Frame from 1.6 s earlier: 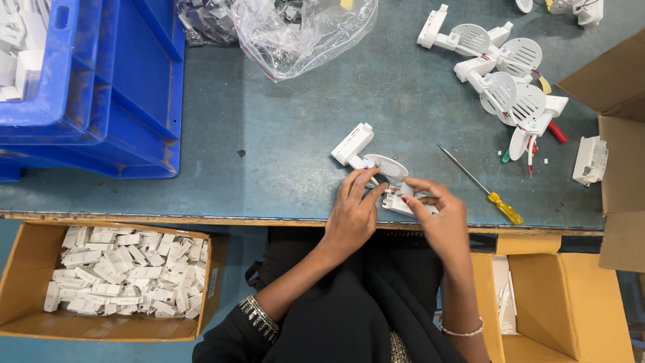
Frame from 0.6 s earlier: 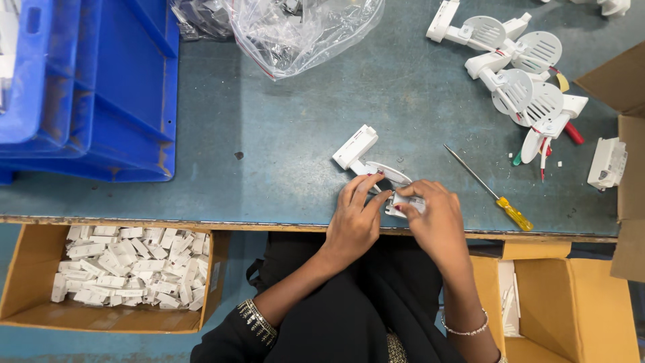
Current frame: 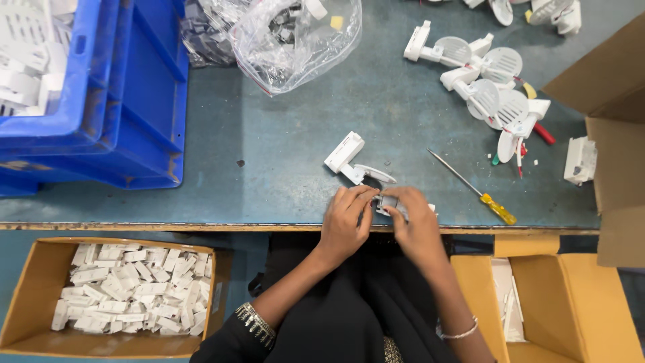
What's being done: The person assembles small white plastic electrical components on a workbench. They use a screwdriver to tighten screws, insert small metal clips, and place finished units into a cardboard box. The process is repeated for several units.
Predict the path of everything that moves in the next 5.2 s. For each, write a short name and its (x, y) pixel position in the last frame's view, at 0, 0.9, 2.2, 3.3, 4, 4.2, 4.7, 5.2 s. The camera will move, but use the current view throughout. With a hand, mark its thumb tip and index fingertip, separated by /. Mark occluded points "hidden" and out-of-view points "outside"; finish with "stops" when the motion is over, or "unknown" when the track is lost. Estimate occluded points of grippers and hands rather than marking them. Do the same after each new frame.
white light fixture with round plate: (356, 166) (353, 170) (351, 171) (316, 124) hidden hidden hidden hidden
white rectangular driver module: (401, 208) (409, 202) (408, 202) (357, 59) hidden hidden hidden hidden
white rectangular driver module: (582, 160) (582, 160) (582, 160) (582, 160) (582, 160) (582, 160) (559, 143) (425, 178)
left hand: (370, 206)/(375, 190) (392, 207)/(391, 190) (383, 207)/(385, 192) (303, 96)/(304, 94) (134, 88)/(138, 90) (153, 132)/(166, 131) (316, 195)/(318, 187) (336, 76)/(341, 64)
right hand: (387, 208)/(387, 193) (392, 211)/(402, 193) (395, 210)/(400, 194) (444, 176)/(429, 177) (429, 181)/(419, 183) (480, 172)/(473, 172) (548, 153)/(562, 133) (412, 191)/(416, 167)

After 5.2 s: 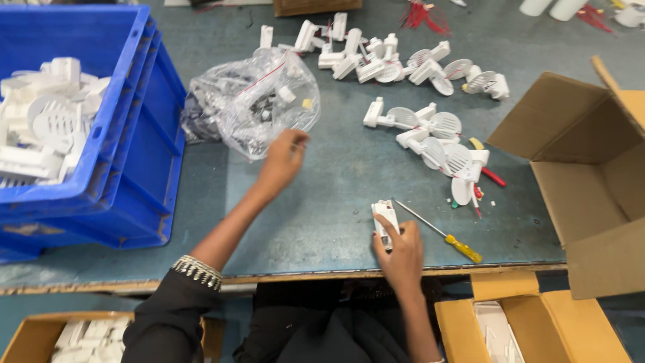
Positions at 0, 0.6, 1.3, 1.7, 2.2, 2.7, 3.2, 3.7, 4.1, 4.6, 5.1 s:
white light fixture with round plate: (390, 117) (379, 118) (311, 163) (306, 209) (311, 212) (311, 211) (309, 209) (309, 207) (307, 209) (309, 211) (307, 220)
left hand: (305, 147)/(307, 138) (395, 136)/(399, 128) (345, 170)/(342, 166) (342, 224)/(340, 217) (346, 231)/(345, 223) (346, 233)/(344, 226) (340, 230)/(341, 225) (336, 234)/(332, 230) (336, 235)/(334, 222) (339, 237)/(339, 226) (341, 239)/(337, 237)
right hand: (378, 236)/(379, 215) (379, 224)/(381, 208) (378, 222)/(382, 206) (369, 241)/(371, 206) (372, 228)/(392, 209) (354, 234)/(351, 227) (350, 231)/(349, 231) (361, 229)/(360, 229) (347, 239)/(342, 228) (346, 235)/(343, 232) (360, 237)/(358, 232)

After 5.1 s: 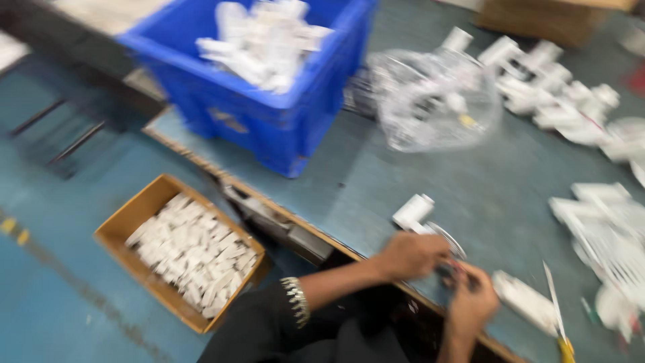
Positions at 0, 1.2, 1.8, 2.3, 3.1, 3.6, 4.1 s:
white light fixture with round plate: (425, 222) (438, 225) (433, 237) (430, 243) (428, 247) stops
yellow-handled screwdriver: (560, 328) (575, 338) outside (587, 362) (551, 332) (546, 329) (544, 322)
left hand: (447, 260)/(444, 255) (463, 265)/(464, 258) (459, 281)/(461, 274) (460, 286)/(462, 277) (459, 287)/(460, 278) stops
right hand: (459, 268)/(460, 263) (551, 342)/(570, 340) outside outside outside outside (637, 344)/(568, 356)

